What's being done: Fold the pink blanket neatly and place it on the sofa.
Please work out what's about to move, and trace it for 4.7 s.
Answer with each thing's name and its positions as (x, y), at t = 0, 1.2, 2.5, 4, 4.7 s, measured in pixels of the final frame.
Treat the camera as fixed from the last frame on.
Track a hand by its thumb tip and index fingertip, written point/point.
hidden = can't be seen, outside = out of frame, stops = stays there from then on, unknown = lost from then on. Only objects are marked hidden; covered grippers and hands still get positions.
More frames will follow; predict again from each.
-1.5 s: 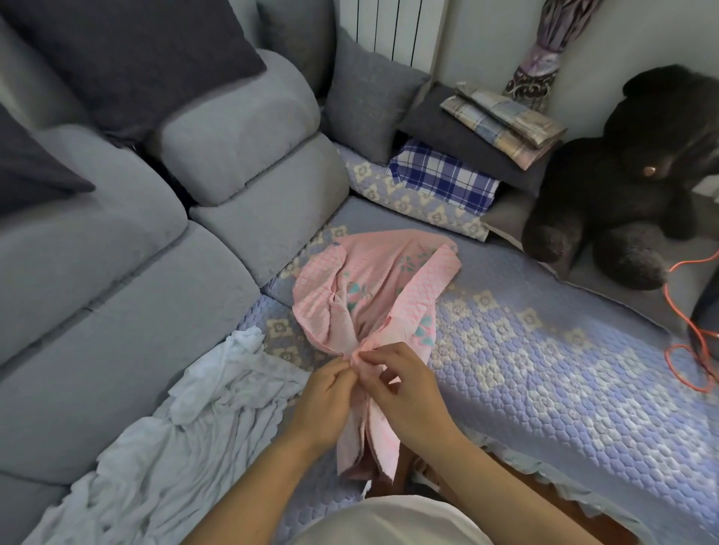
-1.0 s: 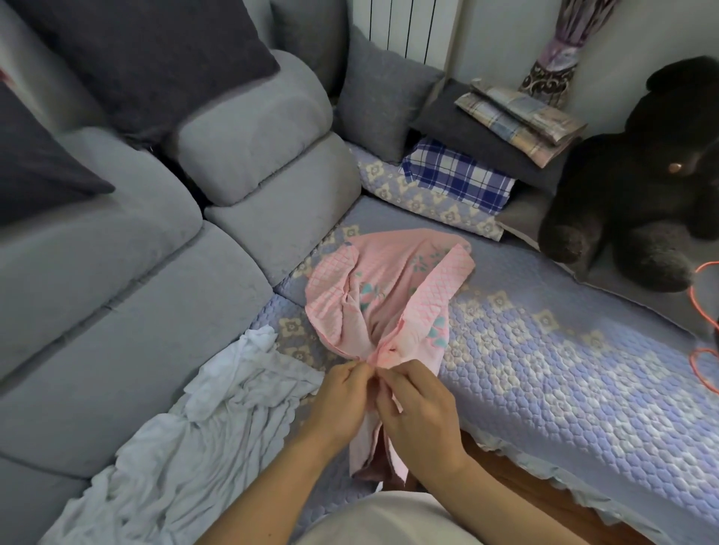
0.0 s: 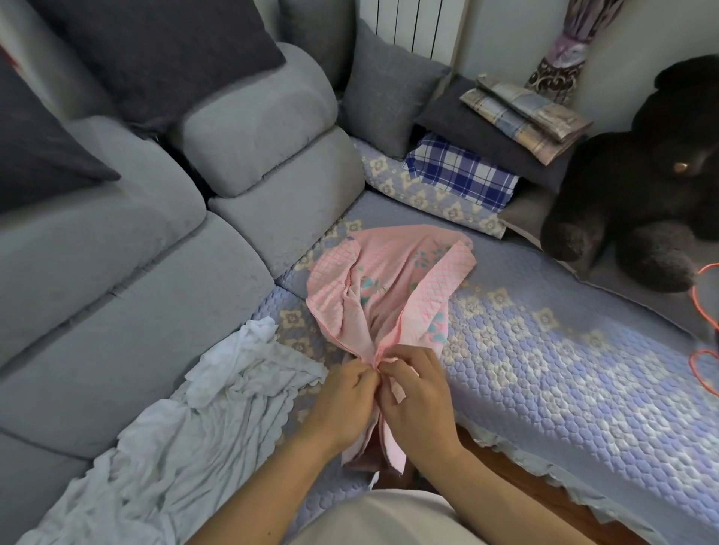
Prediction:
pink floral blanket: (389, 299) (394, 309) (436, 309) (436, 262) (352, 245)
left hand: (371, 369)/(375, 394) (370, 372)/(374, 379) (403, 262)/(434, 273) (434, 159)/(467, 156) (226, 116)/(238, 98)
right hand: (383, 373)/(382, 366) (379, 386)/(375, 379) (407, 421)/(407, 375) (440, 333)/(444, 331) (488, 345)/(478, 317)

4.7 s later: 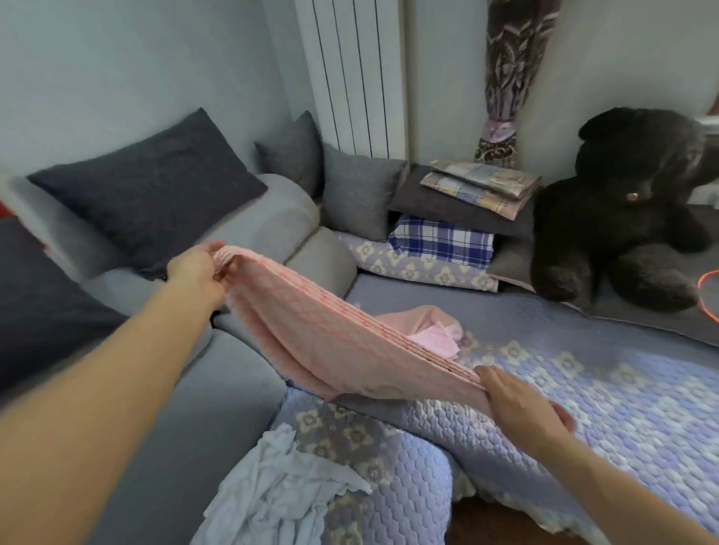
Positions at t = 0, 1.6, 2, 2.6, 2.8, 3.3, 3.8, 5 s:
pink floral blanket: (343, 343) (437, 205) (379, 78) (430, 368) (456, 385) (484, 321) stops
left hand: (216, 259)/(224, 244) (180, 135)/(168, 113) outside (370, 500)/(377, 502) (422, 481)/(426, 469) (503, 381)/(490, 391) (499, 367)/(491, 381) (506, 393)/(498, 402)
right hand: (502, 413)/(482, 385) (471, 58)/(479, 60) outside (570, 344)/(550, 342) (590, 394)/(567, 394) (533, 359)/(521, 353) (565, 407)/(538, 379) (576, 342)/(569, 334)

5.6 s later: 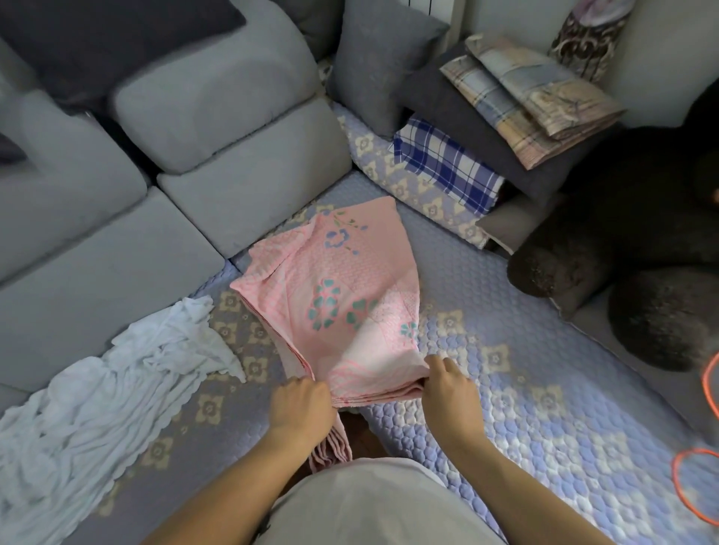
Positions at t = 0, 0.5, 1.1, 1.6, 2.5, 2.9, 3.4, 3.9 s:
pink floral blanket: (340, 306) (340, 305) (336, 304) (336, 306) (335, 306) (337, 307) (332, 310) (352, 353)
left hand: (320, 395)/(315, 397) (323, 385)/(313, 386) (321, 387)/(313, 388) (331, 406)/(326, 402) (312, 445)/(311, 426) (317, 439)/(319, 424) (296, 440)/(303, 427) (218, 434)/(220, 436)
right hand: (440, 394)/(432, 379) (441, 386)/(425, 376) (455, 415)/(436, 392) (434, 386)/(429, 393) (435, 393)/(434, 385) (423, 380)/(428, 385) (440, 399)/(428, 405) (524, 408)/(527, 406)

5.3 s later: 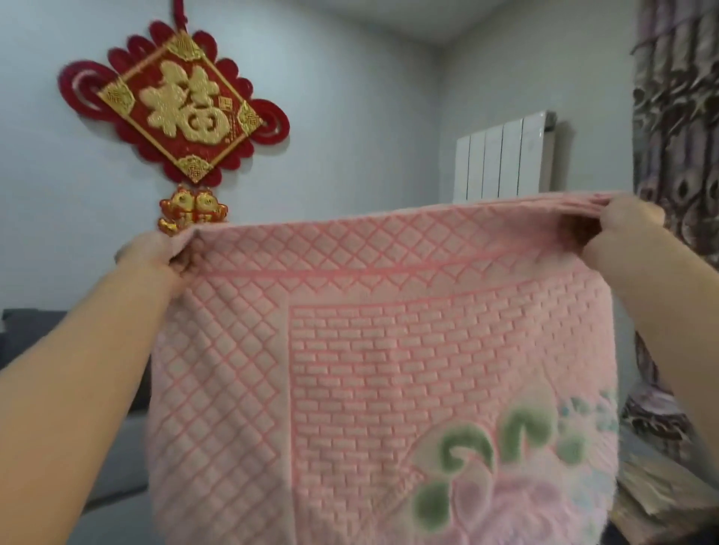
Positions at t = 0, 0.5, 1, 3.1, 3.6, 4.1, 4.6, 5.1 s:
pink floral blanket: hidden (366, 399) outside outside outside outside outside outside

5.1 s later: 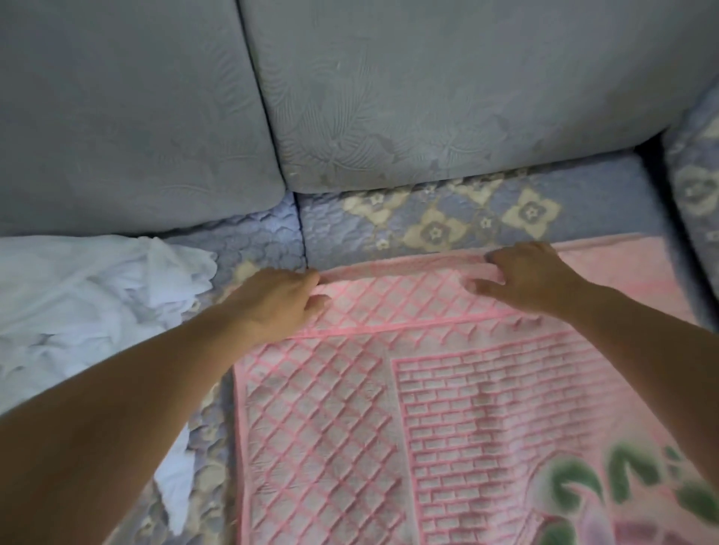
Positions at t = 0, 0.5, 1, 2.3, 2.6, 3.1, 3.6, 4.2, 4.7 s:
pink floral blanket: (472, 405) (474, 396) (485, 379) (464, 442) outside outside (530, 469) (556, 480) (526, 458)
left hand: (328, 294)/(309, 288) (431, 315)/(435, 275) (452, 316)/(445, 277) (321, 367)/(307, 341) outside (341, 481)/(367, 488) (511, 355)/(479, 310) (541, 291)/(512, 295) (561, 413)/(566, 362)
right hand: (466, 278)/(487, 267) (483, 252)/(499, 259) (618, 214)/(634, 225) outside outside outside outside outside outside

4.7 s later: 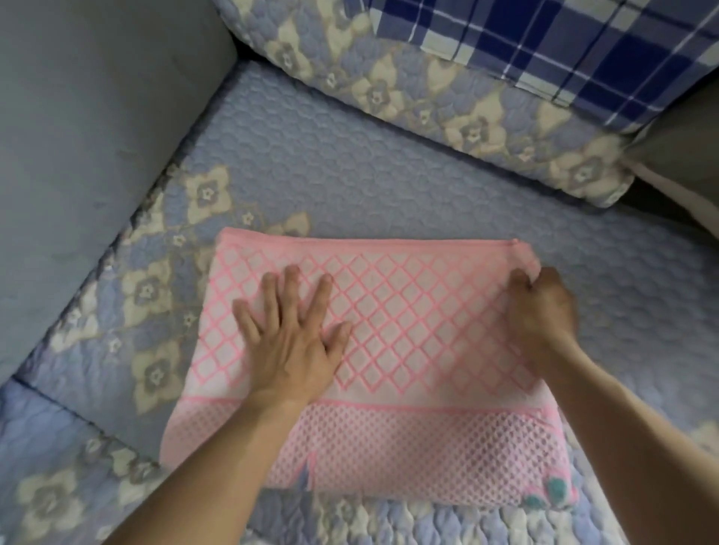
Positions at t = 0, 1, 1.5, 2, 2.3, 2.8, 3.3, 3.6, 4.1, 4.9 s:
pink floral blanket: (376, 365) (374, 353) (374, 353) (376, 357) (370, 368) (377, 389) (474, 360) (466, 362) (471, 363) (467, 371)
left hand: (341, 326)/(319, 283) (296, 350)/(278, 305) (352, 331)/(332, 285) (250, 340)/(212, 300) (249, 335)/(217, 287) (313, 348)/(300, 312) (504, 410)/(515, 370) (509, 414)/(508, 354) (520, 413)/(528, 351) (533, 299)/(569, 269)
right hand: (523, 273)/(534, 284) (472, 375)/(492, 332) (369, 295)/(387, 256) (351, 275)/(369, 250) (326, 462)/(345, 407) (377, 358)/(378, 325) (512, 302)/(540, 279) (547, 319)/(566, 292) (512, 261)/(527, 237) (543, 456)/(573, 431)

